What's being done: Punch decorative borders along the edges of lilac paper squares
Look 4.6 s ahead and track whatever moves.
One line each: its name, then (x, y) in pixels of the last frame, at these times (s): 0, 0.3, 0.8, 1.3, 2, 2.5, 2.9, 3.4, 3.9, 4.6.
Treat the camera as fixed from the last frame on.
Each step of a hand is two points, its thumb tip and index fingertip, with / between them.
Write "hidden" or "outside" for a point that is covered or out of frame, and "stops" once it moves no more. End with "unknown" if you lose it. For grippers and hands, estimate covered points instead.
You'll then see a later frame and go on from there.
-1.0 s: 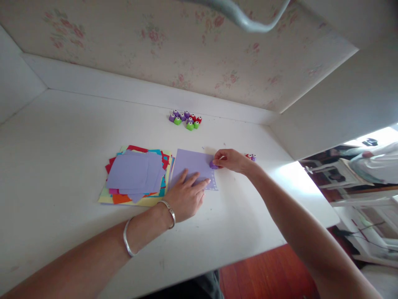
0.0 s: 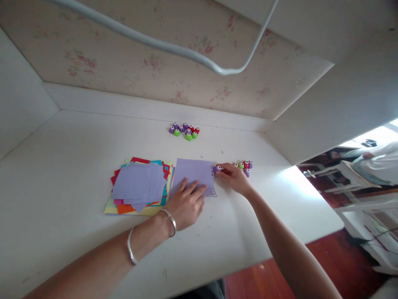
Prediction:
lilac paper square with punched border: (194, 176) (194, 176) (194, 176) (195, 175) (193, 190) stops
purple craft punch: (218, 170) (226, 171) (236, 172) stops
purple craft punch: (188, 130) (188, 130) (188, 130) (188, 130) (188, 130) (188, 130) (188, 130) (189, 130) (188, 127) (218, 177)
left hand: (204, 203)/(204, 199) (204, 203)/(206, 197) (204, 202)/(206, 197) (199, 198)/(204, 193) (202, 215)/(222, 208) (203, 218)/(210, 206) (203, 216)/(214, 204) (203, 217)/(212, 203) (204, 219)/(211, 205) (203, 215)/(210, 203)
right hand: (217, 173)/(215, 168) (227, 173)/(226, 167) (237, 174)/(234, 166) (236, 181)/(235, 172) (211, 162)/(207, 159) (202, 136)/(197, 126) (200, 129)/(197, 126) (187, 132)/(189, 131) (189, 124)/(190, 125) (218, 176)/(217, 172)

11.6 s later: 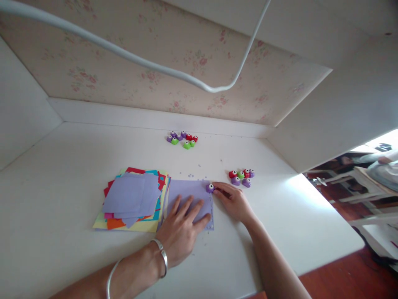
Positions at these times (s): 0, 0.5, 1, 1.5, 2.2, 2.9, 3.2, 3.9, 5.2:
purple craft punch: (210, 189) (210, 189) (210, 188) (210, 188) (210, 188) (209, 188) (217, 189) (237, 192) (246, 183)
right hand: (216, 191)/(211, 186) (218, 186)/(215, 182) (211, 186)/(210, 188) (210, 187)/(212, 188) (210, 187)/(213, 188) (211, 194)/(206, 186) (220, 191)/(215, 188) (238, 194)/(236, 187) (185, 152)/(188, 141)

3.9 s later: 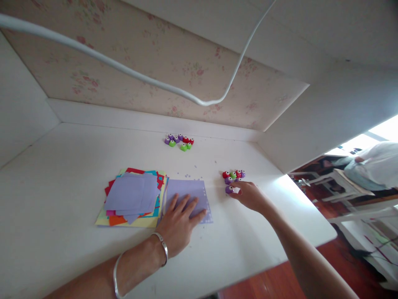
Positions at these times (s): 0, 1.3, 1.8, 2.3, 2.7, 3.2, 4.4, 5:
purple craft punch: (229, 190) (238, 182) stops
green craft punch: (188, 146) (188, 146) (188, 146) (194, 154) (211, 178) (211, 185) stops
left hand: (190, 222)/(206, 212) (198, 226)/(207, 213) (201, 228)/(205, 213) (195, 226)/(203, 210) (196, 223)/(202, 207) (189, 220)/(202, 203) (189, 219)/(202, 206) (190, 219)/(203, 206)
right hand: (231, 192)/(229, 186) (182, 154)/(185, 144) (189, 149)/(192, 141) (194, 153)/(195, 152) (213, 181)/(211, 174) (212, 185)/(210, 183) stops

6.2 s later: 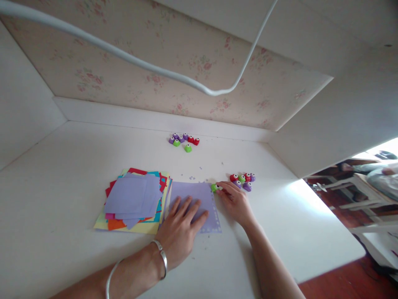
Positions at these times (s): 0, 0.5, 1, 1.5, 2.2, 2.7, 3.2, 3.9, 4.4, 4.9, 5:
green craft punch: (214, 188) (213, 189) (213, 190) (213, 190) (212, 190) (213, 190) (212, 189) (213, 190) (215, 191) (229, 192) (229, 192)
right hand: (220, 190)/(215, 185) (218, 190)/(212, 186) (221, 187)/(216, 183) (220, 186)/(216, 185) (215, 187)/(214, 186) (213, 188)/(214, 190) (212, 189)/(216, 189) (213, 189)/(216, 190) (218, 189)/(215, 190) (235, 186)/(229, 191) (234, 185)/(229, 190)

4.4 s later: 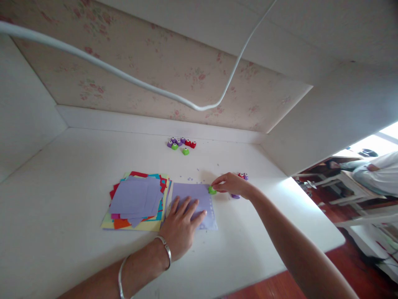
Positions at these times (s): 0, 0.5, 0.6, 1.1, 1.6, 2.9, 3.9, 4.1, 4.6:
lilac paper square with punched border: (193, 204) (193, 204) (193, 204) (195, 207) (197, 205) (186, 191) (179, 182) (177, 187) (173, 186)
green craft punch: (212, 190) (224, 191) stops
left hand: (192, 224)/(206, 213) (194, 225)/(206, 212) (195, 225)/(206, 212) (202, 228)/(210, 213) (188, 218)/(200, 211) (194, 224)/(200, 213) (188, 215)/(193, 203) (189, 216)/(192, 203) (188, 215)/(189, 202)
right hand: (214, 189)/(212, 189) (229, 185)/(225, 190) (228, 184)/(225, 189) (214, 203)/(210, 199) (217, 213)/(211, 209) (208, 203)/(203, 196) (203, 187)/(201, 183) (201, 190)/(196, 185) (192, 164)/(189, 166)

